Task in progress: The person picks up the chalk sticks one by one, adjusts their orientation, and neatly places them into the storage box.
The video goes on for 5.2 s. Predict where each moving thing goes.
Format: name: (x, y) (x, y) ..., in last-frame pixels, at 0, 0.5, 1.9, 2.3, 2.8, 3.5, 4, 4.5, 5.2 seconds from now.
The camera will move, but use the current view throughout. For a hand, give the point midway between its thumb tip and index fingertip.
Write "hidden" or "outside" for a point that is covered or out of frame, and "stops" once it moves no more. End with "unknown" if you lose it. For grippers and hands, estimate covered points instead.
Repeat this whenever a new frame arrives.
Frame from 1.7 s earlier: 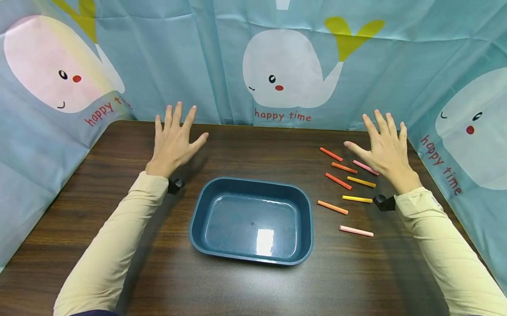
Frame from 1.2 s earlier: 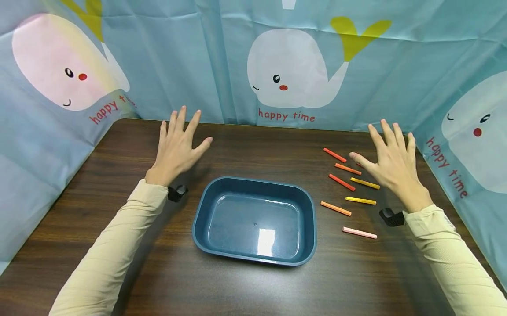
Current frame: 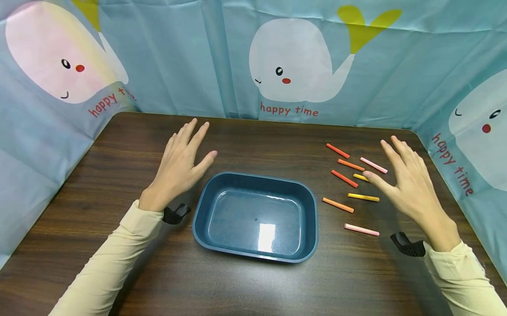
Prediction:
pink chalk stick: (362, 230) (362, 230) (362, 230) (362, 230) (362, 230) (362, 230) (360, 229) (358, 227) (350, 218)
left hand: (205, 137) (205, 147) (213, 175) (218, 183) stops
right hand: (371, 156) (371, 168) (362, 199) (357, 207) (348, 215) (349, 228) (348, 233) (346, 230) (341, 221)

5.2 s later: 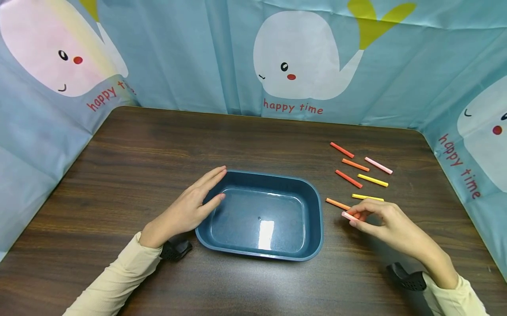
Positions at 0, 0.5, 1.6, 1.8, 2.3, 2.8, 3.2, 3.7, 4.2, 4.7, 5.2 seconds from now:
pink chalk stick: (354, 219) (348, 216) (332, 204) (324, 202) (307, 200) (290, 200) (277, 199) (263, 203) (255, 199) (240, 201) (228, 205)
right hand: (345, 222) (342, 218) (326, 201) (318, 199) (301, 196) (284, 194) (271, 192) (256, 195) (248, 191) (236, 193) (226, 198)

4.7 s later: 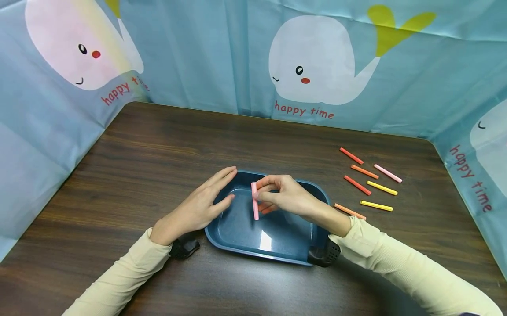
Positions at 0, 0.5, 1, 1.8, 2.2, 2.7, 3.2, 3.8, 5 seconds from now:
pink chalk stick: (255, 201) (243, 204) (238, 209) (238, 213) stops
right hand: (247, 193) (237, 198) (233, 203) (234, 206) (238, 206) (253, 195) (268, 187) (286, 177) (349, 166)

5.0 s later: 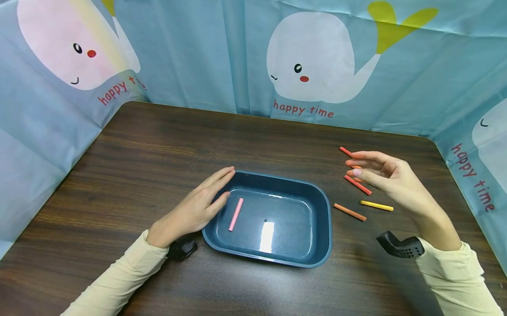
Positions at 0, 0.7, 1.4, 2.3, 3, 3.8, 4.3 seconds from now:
right hand: (349, 166) (376, 167) (395, 167) (392, 179) (392, 183) (393, 178) (386, 176)

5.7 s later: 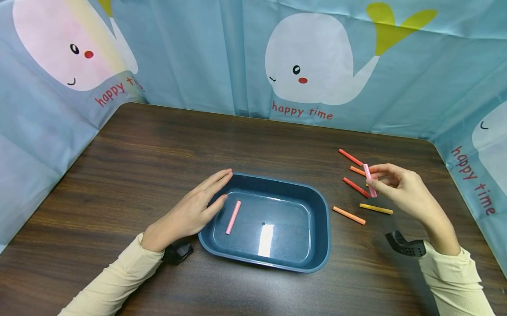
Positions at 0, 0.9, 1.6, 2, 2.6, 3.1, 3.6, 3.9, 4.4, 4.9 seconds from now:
pink chalk stick: (370, 180) (350, 187) (324, 190) (310, 197) (287, 203) (274, 207) (261, 211) (254, 209) (241, 209) (234, 213)
right hand: (365, 178) (344, 185) (318, 189) (304, 194) (279, 199) (266, 202) (254, 206) (247, 205) (236, 206) (229, 210)

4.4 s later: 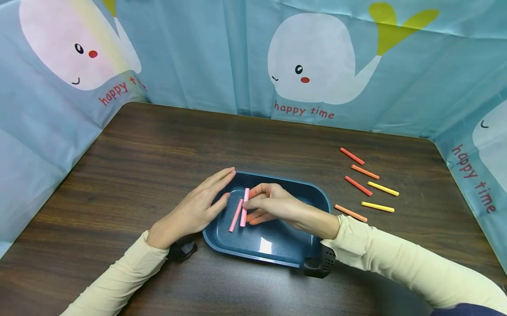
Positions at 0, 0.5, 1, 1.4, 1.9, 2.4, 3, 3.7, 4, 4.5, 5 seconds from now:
pink chalk stick: (245, 207) (238, 210) (233, 212) (232, 213) stops
right hand: (239, 204) (232, 208) (228, 209) (226, 211) (225, 213) (230, 212) (248, 197) (271, 190) (284, 187) (306, 183) (332, 182)

